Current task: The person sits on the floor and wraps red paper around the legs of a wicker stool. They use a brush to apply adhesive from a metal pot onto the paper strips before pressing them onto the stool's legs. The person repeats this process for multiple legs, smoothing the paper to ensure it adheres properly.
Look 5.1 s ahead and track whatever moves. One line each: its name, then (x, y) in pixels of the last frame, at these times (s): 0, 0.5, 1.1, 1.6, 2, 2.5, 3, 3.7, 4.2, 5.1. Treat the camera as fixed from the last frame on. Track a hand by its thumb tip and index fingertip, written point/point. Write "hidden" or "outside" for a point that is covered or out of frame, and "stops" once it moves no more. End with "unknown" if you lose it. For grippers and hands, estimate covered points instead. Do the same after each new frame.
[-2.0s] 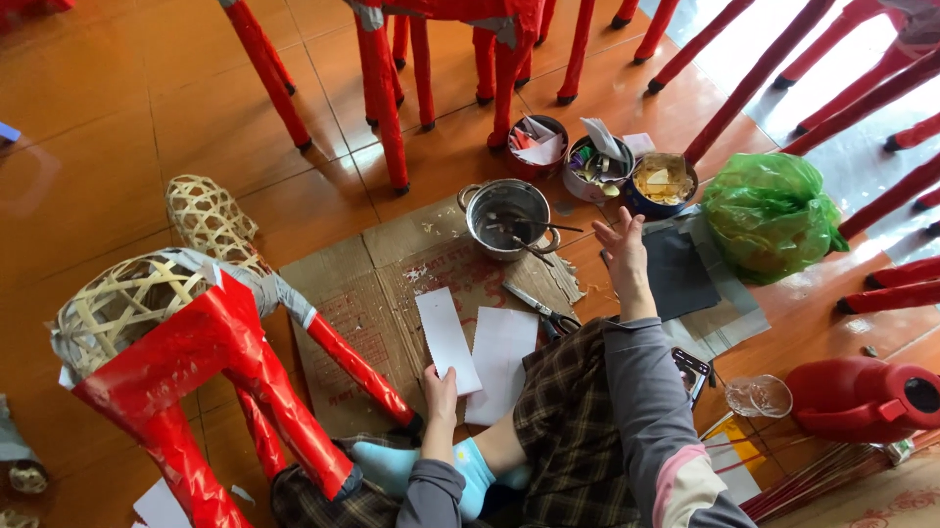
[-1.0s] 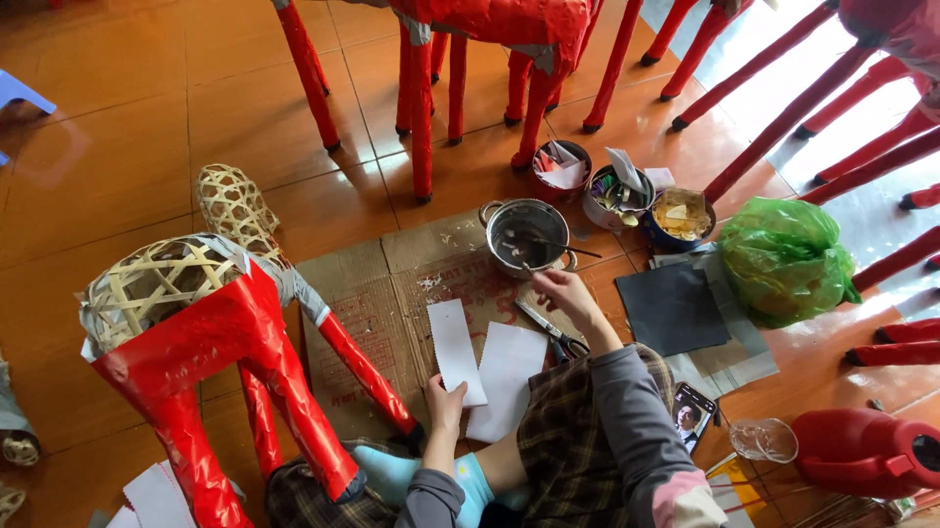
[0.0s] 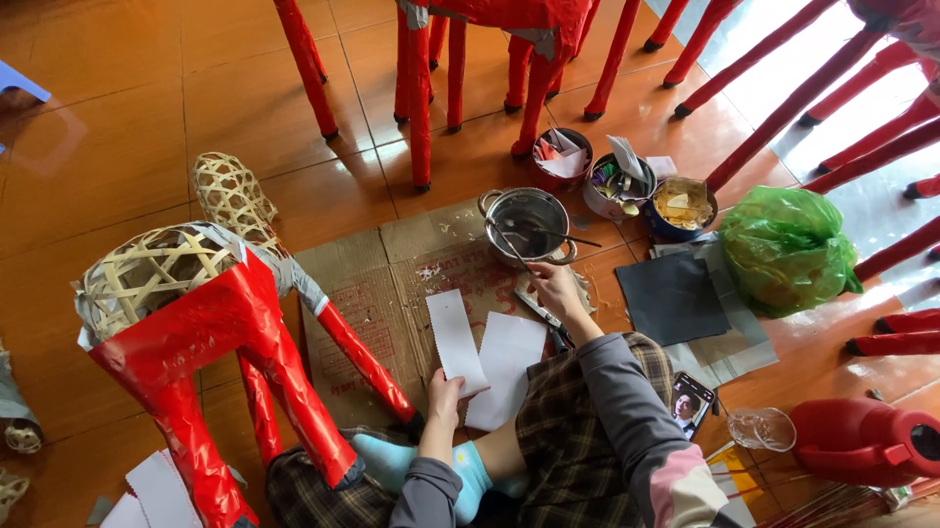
thin glue brush: (514, 249) (519, 248) (462, 322) (485, 366) (497, 402) (460, 317) (460, 314) (472, 323) (467, 307) (467, 283)
left hand: (464, 375)/(448, 366) (472, 380)/(454, 362) (459, 368)/(446, 351) (462, 372)/(460, 369) (454, 374)/(453, 376) (458, 376)/(451, 376) (456, 373)/(448, 378) (463, 400)/(459, 385) stops
right hand: (533, 278)/(528, 265) (532, 268)/(522, 257) (488, 333)/(476, 332) (517, 379)/(507, 380) (537, 427)/(525, 418) (489, 341)/(478, 330) (492, 334)/(482, 328) (503, 332)/(497, 329) (471, 318)/(465, 309) (490, 312)/(488, 306)

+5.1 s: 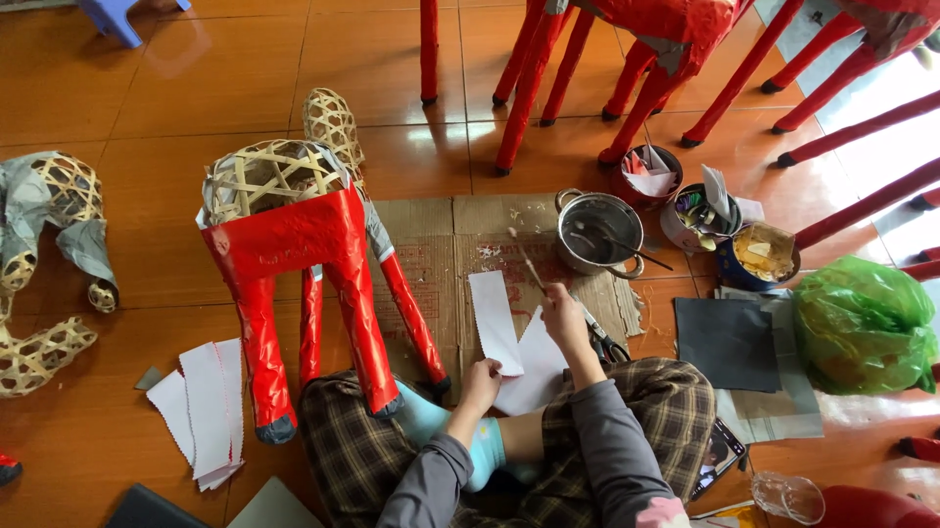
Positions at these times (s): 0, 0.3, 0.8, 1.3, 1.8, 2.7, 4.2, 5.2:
thin glue brush: (530, 267) (540, 268) (556, 253) (555, 254) (551, 254) (555, 250) (558, 253) (574, 252)
left hand: (498, 374)/(500, 366) (499, 373)/(500, 365) (501, 372)/(503, 364) (505, 375)/(507, 361) (496, 367)/(501, 358) (495, 367)/(500, 357) (500, 350)/(499, 351) (500, 350)/(498, 349)
right hand: (547, 299)/(546, 293) (557, 302)/(555, 295) (567, 289)/(558, 284) (566, 290)/(560, 284) (559, 288)/(557, 283) (563, 288)/(559, 283) (563, 287)/(558, 283) (574, 284)/(570, 278)

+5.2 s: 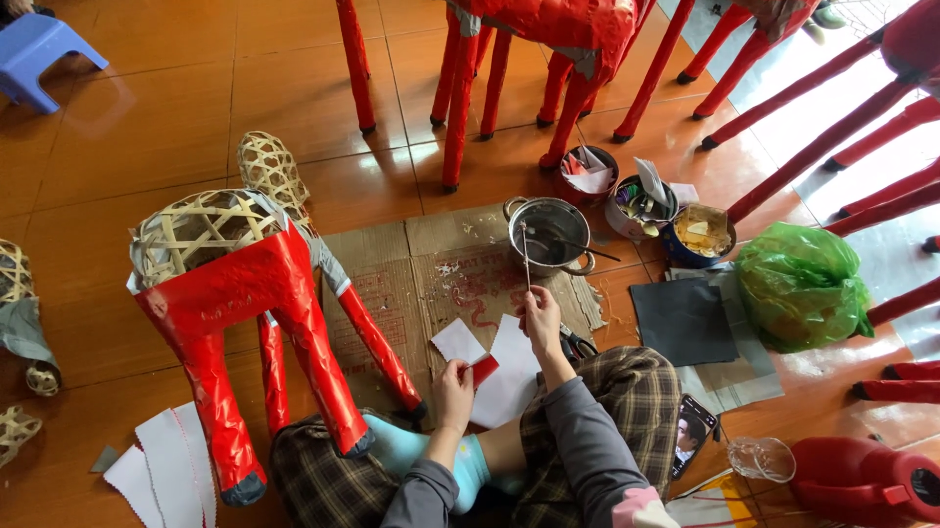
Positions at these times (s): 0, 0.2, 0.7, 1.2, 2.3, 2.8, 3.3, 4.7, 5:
thin glue brush: (526, 261) (524, 266) (528, 264) (545, 257) (551, 271) stops
red paper strip with white back: (464, 349) (463, 350) (461, 349) (462, 350) (460, 355) (436, 378) (260, 311) (234, 261) (235, 260)
left hand: (468, 369)/(467, 369) (466, 369)/(467, 368) (464, 370)/(467, 367) (468, 370)/(468, 368) (461, 371)/(463, 368) (376, 439)/(382, 431) (146, 391)/(141, 381) (111, 281)/(113, 264) (125, 285)/(136, 269)
right hand: (530, 293)/(526, 287) (526, 294)/(525, 286) (528, 294)/(539, 275) (541, 282)/(537, 276) (481, 375)/(465, 342) (458, 347)/(461, 347) (331, 241)/(338, 255) (302, 219)/(305, 240) (291, 225)/(295, 244)

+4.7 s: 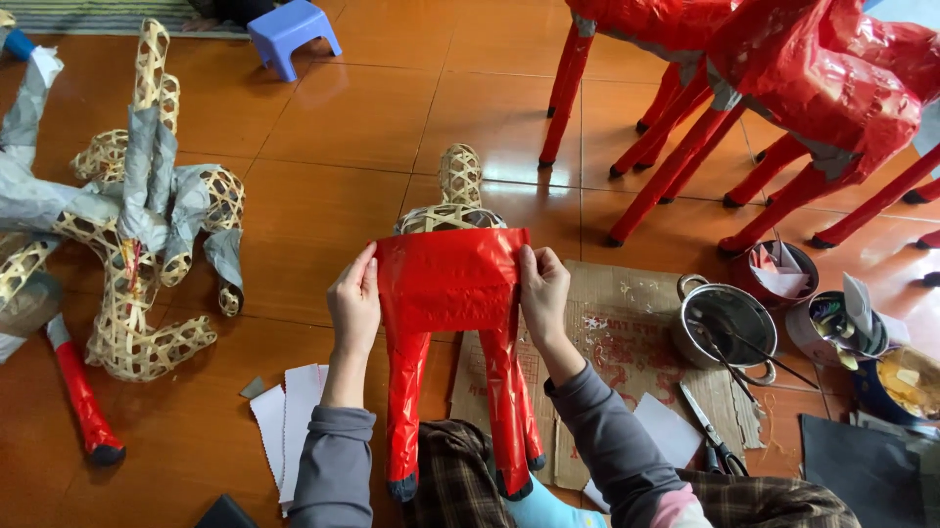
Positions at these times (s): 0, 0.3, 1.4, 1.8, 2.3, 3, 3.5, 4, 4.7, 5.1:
thin glue brush: (730, 368) (730, 368) (730, 368) (730, 368) (730, 368) (730, 368) (740, 380) (747, 379) (712, 364) (713, 363)
red paper strip with white back: (449, 264) (453, 264) (453, 263) (447, 258) (439, 254) (431, 246) stops
red paper strip with white back: (651, 434) (651, 434) (651, 434) (651, 434) (651, 434) (651, 434) (651, 434) (650, 457) (631, 431) (627, 427)
left hand: (372, 257)/(376, 241) (380, 263)/(389, 251) (393, 280)/(419, 280) (368, 299)/(389, 291) (367, 315)/(383, 295) (651, 525)/(662, 509) (631, 483)/(610, 464) (608, 481)/(596, 457) (601, 462)/(584, 432) (602, 463)/(588, 437)
right hand: (530, 247)/(522, 266) (522, 251)/(516, 268) (524, 273)/(517, 241) (510, 269)/(516, 228) (539, 296)/(535, 274) (633, 454)/(624, 432) (747, 408)/(741, 401) (733, 403)/(723, 404) (708, 404)/(705, 390) (720, 401)/(705, 396)

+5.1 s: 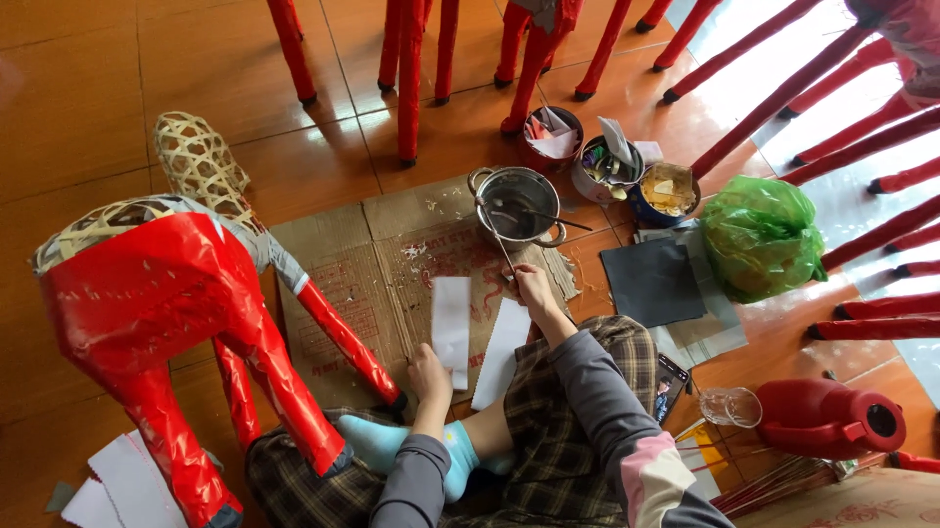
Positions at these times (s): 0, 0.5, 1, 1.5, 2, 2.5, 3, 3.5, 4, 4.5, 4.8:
thin glue brush: (499, 241) (475, 235) (452, 307) (489, 352) (482, 384) (456, 304) (459, 294) (444, 298) (457, 264) (490, 245) (515, 223)
left hand: (448, 369)/(428, 354) (446, 347)/(433, 339) (456, 354)/(444, 353) (443, 353)/(441, 356) (444, 346)/(451, 345) (450, 355)/(446, 356) (444, 370)/(423, 348) (448, 379)/(450, 363) (450, 369)/(453, 361) stops
right hand: (517, 270)/(506, 271) (506, 271)/(494, 270) (478, 314)/(476, 315) (529, 347)/(525, 352) (527, 404)/(519, 398) (477, 327)/(459, 313) (484, 318)/(470, 306) (474, 323)/(457, 307) (482, 294)/(479, 288) (512, 274)/(503, 255) (550, 262)/(531, 236)

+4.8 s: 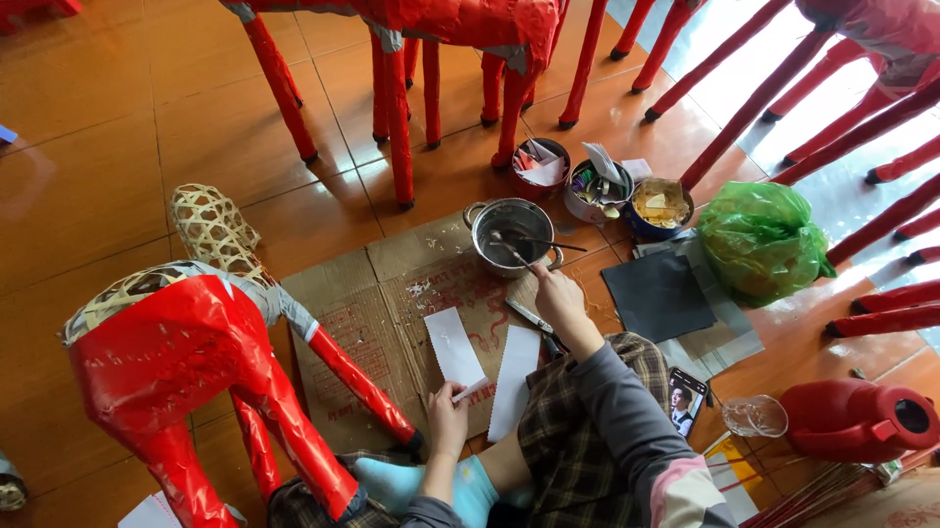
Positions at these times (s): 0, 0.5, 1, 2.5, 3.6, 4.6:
thin glue brush: (515, 254) (513, 247) (541, 267) stops
red paper strip with white back: (455, 352) (453, 351) (453, 357) (463, 394) (448, 388) (279, 424)
left hand: (465, 398)/(465, 394) (458, 395)/(460, 394) (457, 390)/(456, 391) (454, 406)/(455, 404) (408, 454)/(407, 449) outside
right hand: (553, 288)/(532, 265) (524, 248)/(520, 232) (518, 341)/(509, 326) (479, 394)/(462, 373) (478, 352)/(473, 352) (355, 346)/(354, 346)

